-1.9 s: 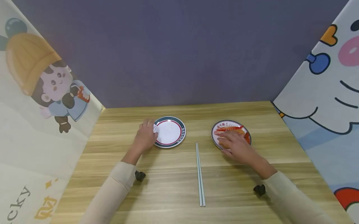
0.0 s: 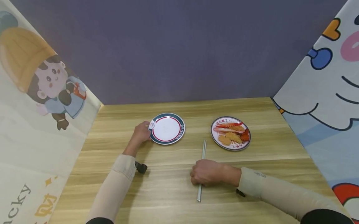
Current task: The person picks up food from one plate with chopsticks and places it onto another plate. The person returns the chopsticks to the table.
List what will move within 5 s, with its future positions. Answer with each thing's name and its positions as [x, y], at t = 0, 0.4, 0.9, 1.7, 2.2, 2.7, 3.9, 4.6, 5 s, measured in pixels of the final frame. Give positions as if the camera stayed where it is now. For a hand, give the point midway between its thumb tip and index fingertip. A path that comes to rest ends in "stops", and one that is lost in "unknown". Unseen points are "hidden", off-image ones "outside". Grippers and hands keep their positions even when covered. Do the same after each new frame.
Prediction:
pair of pale green chopsticks: [202, 170] [203, 167] [202, 152] [203, 146] [207, 150] [208, 145] [206, 142] [232, 119] [243, 117]
right hand: [202, 183] [194, 175] [201, 154] [202, 146] [204, 154] [205, 149] [203, 146] [225, 119] [237, 117]

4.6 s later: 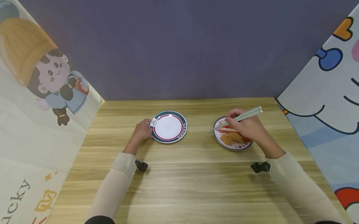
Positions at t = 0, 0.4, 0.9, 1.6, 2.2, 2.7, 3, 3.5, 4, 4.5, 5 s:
pair of pale green chopsticks: [236, 119] [247, 118] [256, 119] [259, 122] [262, 122] [264, 121] [257, 122] [240, 120] [220, 120] [204, 122] [201, 125]
pale pink crab leg: [229, 129] [229, 129] [229, 129] [229, 129] [229, 129] [226, 125] [221, 123] [207, 123] [190, 122] [177, 127] [176, 131]
right hand: [228, 120] [241, 117] [251, 115] [253, 118] [258, 117] [261, 115] [254, 115] [238, 114] [219, 114] [202, 117] [199, 121]

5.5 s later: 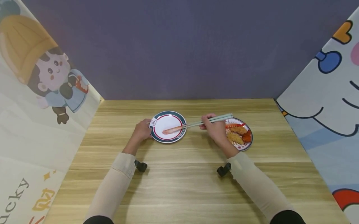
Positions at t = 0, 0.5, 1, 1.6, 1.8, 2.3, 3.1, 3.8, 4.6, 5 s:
pair of pale green chopsticks: [206, 122] [223, 118] [248, 116] [255, 118] [257, 119] [256, 120] [260, 122] [263, 121] [253, 118] [242, 117]
red crab leg: [232, 125] [232, 125] [232, 125] [232, 125] [232, 125] [230, 123] [230, 123] [229, 120] [219, 118] [209, 119]
right hand: [205, 118] [221, 114] [245, 112] [255, 114] [256, 114] [254, 115] [258, 117] [262, 115] [251, 112] [239, 112]

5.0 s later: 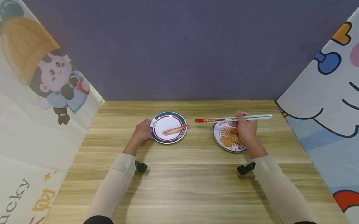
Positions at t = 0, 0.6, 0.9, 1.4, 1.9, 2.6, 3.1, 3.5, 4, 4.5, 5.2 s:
pair of pale green chopsticks: [242, 118] [219, 118] [210, 119] [200, 119] [200, 121] [215, 118] [238, 119] [252, 124] [258, 128] stops
red crab leg: [210, 120] [190, 121] [183, 123] [176, 125] stops
right hand: [239, 113] [218, 113] [208, 114] [199, 114] [198, 116] [212, 114] [235, 115] [247, 121] [255, 124] [253, 126] [256, 125]

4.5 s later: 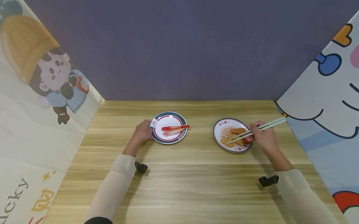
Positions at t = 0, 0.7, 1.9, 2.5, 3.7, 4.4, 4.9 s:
pair of pale green chopsticks: [255, 131] [257, 131] [253, 125] [234, 120] [203, 117] [211, 116] [227, 114]
small golden nugget: [227, 142] [226, 139] [219, 129] [202, 123] [178, 122] stops
right hand: [253, 126] [257, 125] [252, 119] [235, 115] [204, 112] [212, 112] [227, 109]

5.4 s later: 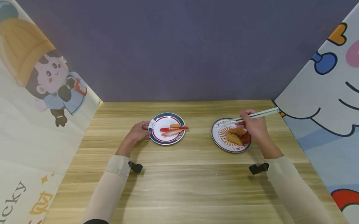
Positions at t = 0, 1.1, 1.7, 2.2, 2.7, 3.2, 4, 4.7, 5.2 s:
pair of pale green chopsticks: [250, 116] [263, 126] [262, 129] [265, 130] [259, 130] [258, 131] [258, 127] [246, 123] [236, 121]
golden fried chicken piece: [234, 139] [234, 139] [231, 138] [228, 134] [225, 133] [223, 133] [222, 128] [213, 124] [203, 121]
right hand: [244, 113] [262, 121] [261, 124] [265, 124] [259, 125] [258, 125] [258, 121] [247, 117] [238, 114]

